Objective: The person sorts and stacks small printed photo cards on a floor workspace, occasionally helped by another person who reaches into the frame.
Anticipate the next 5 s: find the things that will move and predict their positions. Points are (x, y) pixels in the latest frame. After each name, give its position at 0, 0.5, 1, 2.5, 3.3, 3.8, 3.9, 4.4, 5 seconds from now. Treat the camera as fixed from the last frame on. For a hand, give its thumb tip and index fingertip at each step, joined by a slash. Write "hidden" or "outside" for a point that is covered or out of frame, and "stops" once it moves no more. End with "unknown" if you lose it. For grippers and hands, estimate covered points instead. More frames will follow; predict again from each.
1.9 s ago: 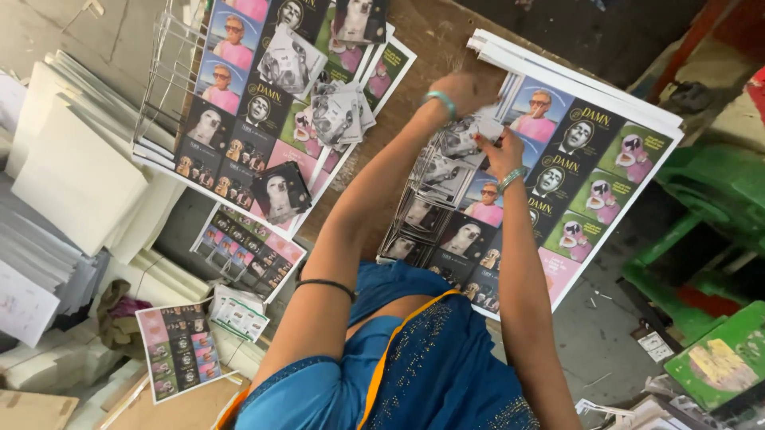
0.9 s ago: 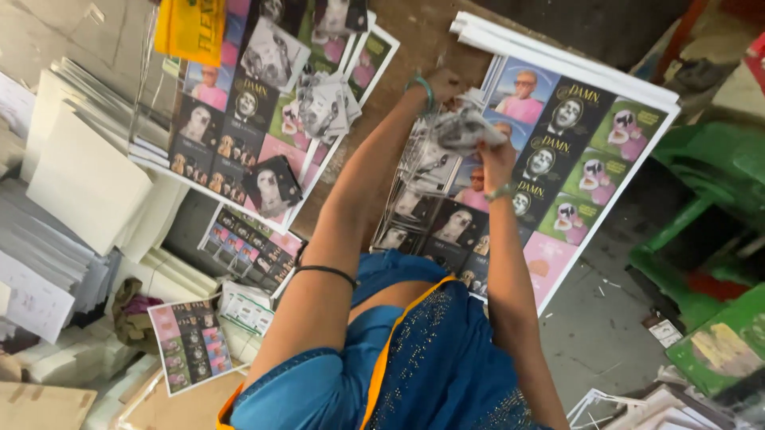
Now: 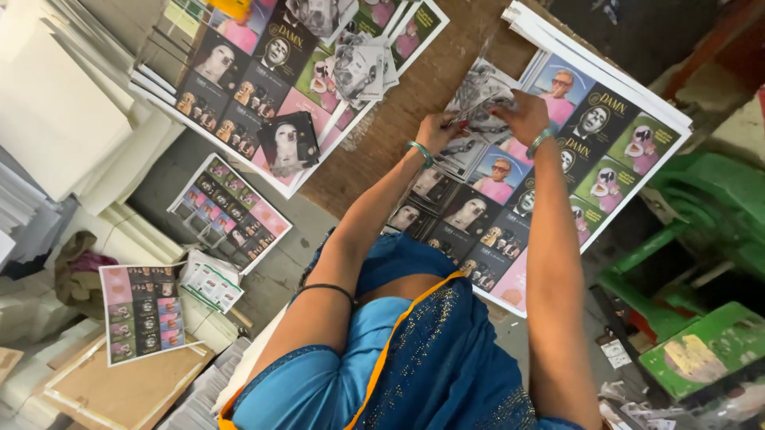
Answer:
bunch of grey dog photo cards: (490, 105) (533, 107) (520, 148) (378, 205) (362, 43) (370, 48) (358, 56) (357, 73) (357, 73)
left hand: (461, 126)/(466, 121) (455, 125)/(459, 121) (452, 114)/(457, 107) (369, 151)/(381, 154) (355, 27)/(352, 22) (359, 31)/(352, 27) (351, 34)/(335, 25) (408, 168)/(403, 151) (409, 162)/(407, 148)
right hand: (491, 109)/(510, 95) (542, 94)/(547, 85) (546, 131)/(533, 117) (416, 161)/(414, 152) (483, 224)/(480, 217) (481, 225)/(477, 218) (478, 221)/(473, 216) (423, 189)/(428, 170) (419, 175)/(422, 167)

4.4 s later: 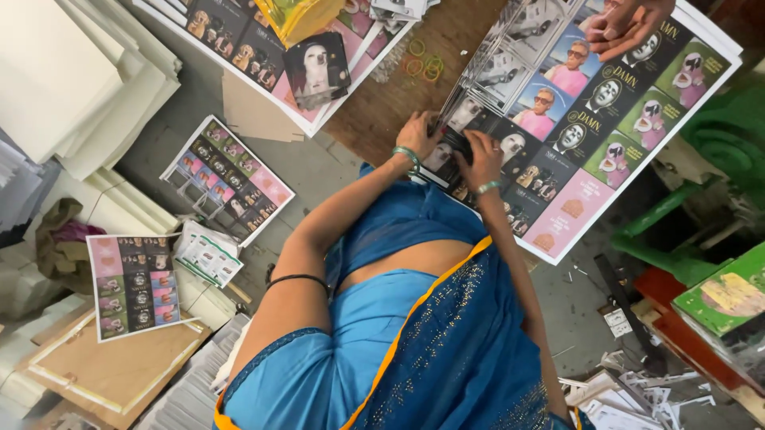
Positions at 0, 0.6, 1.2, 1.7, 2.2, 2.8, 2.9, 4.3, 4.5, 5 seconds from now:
bunch of grey dog photo cards: (501, 73) (501, 73) (501, 73) (501, 73) (501, 73) (501, 73) (501, 73) (501, 73) (501, 73) (526, 81)
batch of printed sheets with loose trim: (571, 123) (571, 123) (559, 123) (568, 128) (579, 131) (596, 134) (596, 129) (595, 130) (593, 138) (584, 145)
left hand: (440, 132)/(435, 114) (443, 124)/(442, 109) (446, 99)/(438, 83) (454, 125)/(458, 137) (480, 148)/(483, 148) (488, 100)/(478, 97) (495, 107)/(486, 82) (556, 176)/(549, 136) (536, 151)/(539, 122) (514, 119)/(503, 107)
right hand: (458, 151)/(466, 130) (454, 136)/(459, 128) (477, 157)/(484, 149) (460, 160)/(463, 145) (515, 166)/(520, 156) (525, 172)/(524, 169) (525, 170)/(524, 167) (558, 176)/(545, 137) (503, 147)/(536, 135) (524, 158)/(524, 149)

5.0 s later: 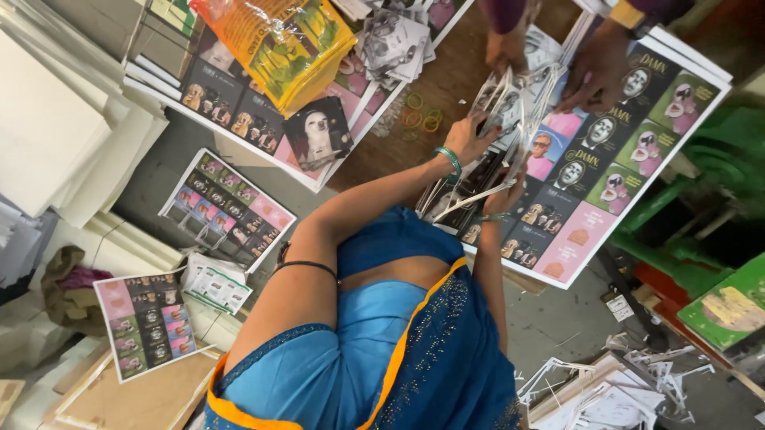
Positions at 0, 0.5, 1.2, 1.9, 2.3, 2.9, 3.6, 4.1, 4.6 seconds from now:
bunch of grey dog photo cards: (504, 107) (505, 119) (488, 115) (497, 92) (502, 95) (486, 104) (485, 109) (399, 50) (396, 27)
batch of printed sheets with loose trim: (571, 155) (568, 155) (557, 153) (558, 140) (564, 131) (564, 132) (563, 138) stops
left hand: (500, 129)/(488, 116) (492, 129)/(490, 126) (481, 101)/(489, 106) (478, 83)/(463, 70) (474, 75)/(468, 69) (479, 107)/(474, 83) (463, 113)/(463, 103) (379, 43)/(372, 46) (403, 65)/(394, 42)
right hand: (513, 166)/(512, 156) (515, 170)/(520, 152) (521, 140)/(524, 127) (500, 115)/(502, 104) (513, 114)/(525, 107) (507, 119)/(513, 96) (540, 112)/(533, 110) (537, 120)/(529, 122) (546, 123)/(534, 132)

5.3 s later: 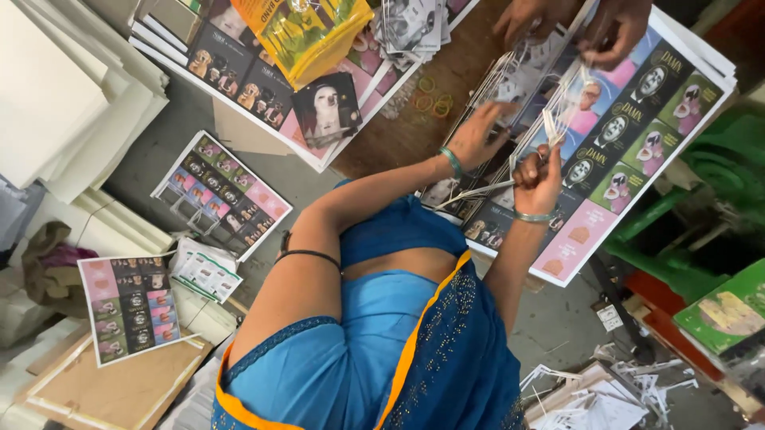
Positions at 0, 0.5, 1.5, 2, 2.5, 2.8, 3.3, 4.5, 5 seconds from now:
batch of printed sheets with loose trim: (580, 153) (604, 155) (549, 157) (536, 180) (520, 209) (476, 298) (552, 318) (593, 239) (580, 220)
left hand: (506, 129)/(512, 100) (544, 159)/(547, 169) (462, 190)/(476, 176) (485, 264)/(518, 199) (459, 149)/(460, 133) (408, 136)/(405, 122) (407, 122)/(404, 114) (409, 93)/(400, 78) (396, 101)/(383, 85)
right hand: (560, 146)/(543, 150) (578, 163)/(555, 159) (670, 102)/(631, 104) unknown

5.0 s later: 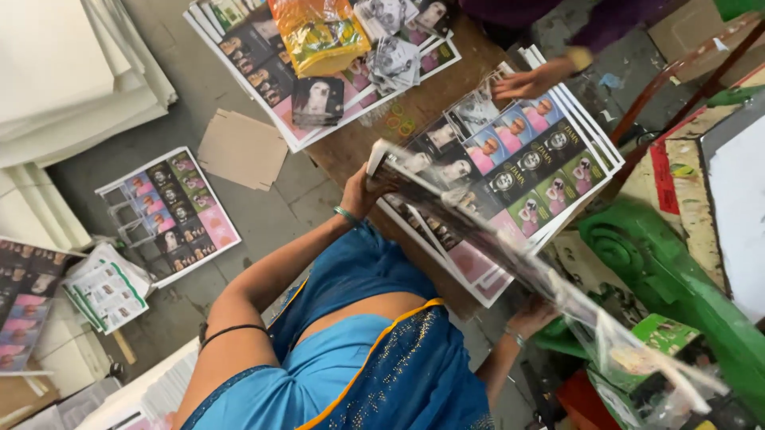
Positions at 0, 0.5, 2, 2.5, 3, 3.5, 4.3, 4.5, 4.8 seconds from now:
batch of printed sheets with loose trim: (526, 269) (398, 219) (49, 204) stops
stack of printed photo sheets: (502, 177) (502, 177) (502, 177) (502, 177) (391, 221) (393, 212) stops
left hand: (392, 187)/(385, 173) (273, 220)/(258, 213) (209, 321)/(199, 321) (224, 272)/(224, 268) (287, 198)/(288, 190) (310, 189)/(306, 172) (310, 205)/(307, 187) (312, 215)/(307, 195) (313, 222)/(312, 216)
right hand: (559, 304)/(568, 295) (491, 240)/(497, 230) (261, 286)/(259, 276) (312, 292)/(313, 284) (333, 291)/(340, 282) (370, 292)/(376, 286) (383, 299)/(410, 316) (384, 298)/(410, 316) (379, 303)/(404, 321)

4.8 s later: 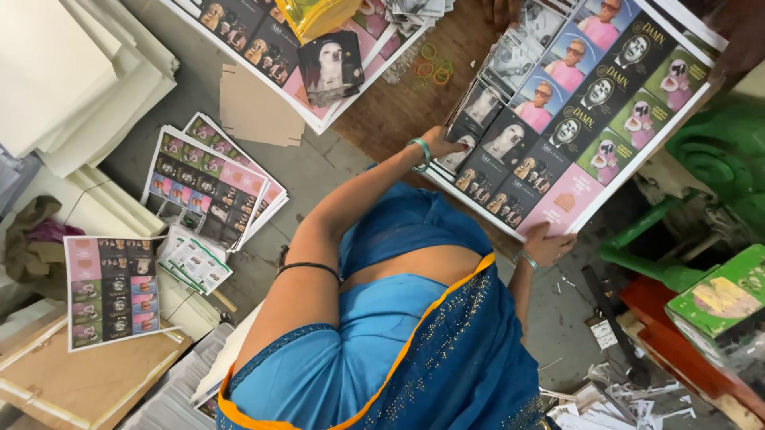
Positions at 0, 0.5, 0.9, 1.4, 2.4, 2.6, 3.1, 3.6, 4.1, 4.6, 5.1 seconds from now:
stack of printed photo sheets: (567, 117) (563, 115) (573, 126) (581, 132) (573, 131) stops
bunch of black dog photo cards: (458, 150) (458, 150) (458, 150) (458, 150) (460, 167) (463, 168) (466, 172) (478, 170) (468, 168) (541, 215) (530, 185)
left hand: (465, 149)/(455, 141) (458, 144)/(457, 152) (464, 151)/(468, 161) (469, 149)/(470, 160) (456, 167)/(461, 168) (454, 168)/(447, 173) (467, 156)/(458, 169) (493, 146)/(461, 110) (468, 129)/(462, 116) (447, 129)/(448, 128) (456, 137)/(450, 132)
right hand: (547, 222)/(579, 235) (549, 221)/(578, 231) (538, 220)/(555, 200) (546, 227)/(566, 206) (486, 167)/(489, 157) (488, 174)/(493, 157) (490, 180)/(478, 176) (475, 172)/(476, 170) (461, 168)/(467, 167) (533, 225)/(545, 223) (527, 195)/(534, 195)

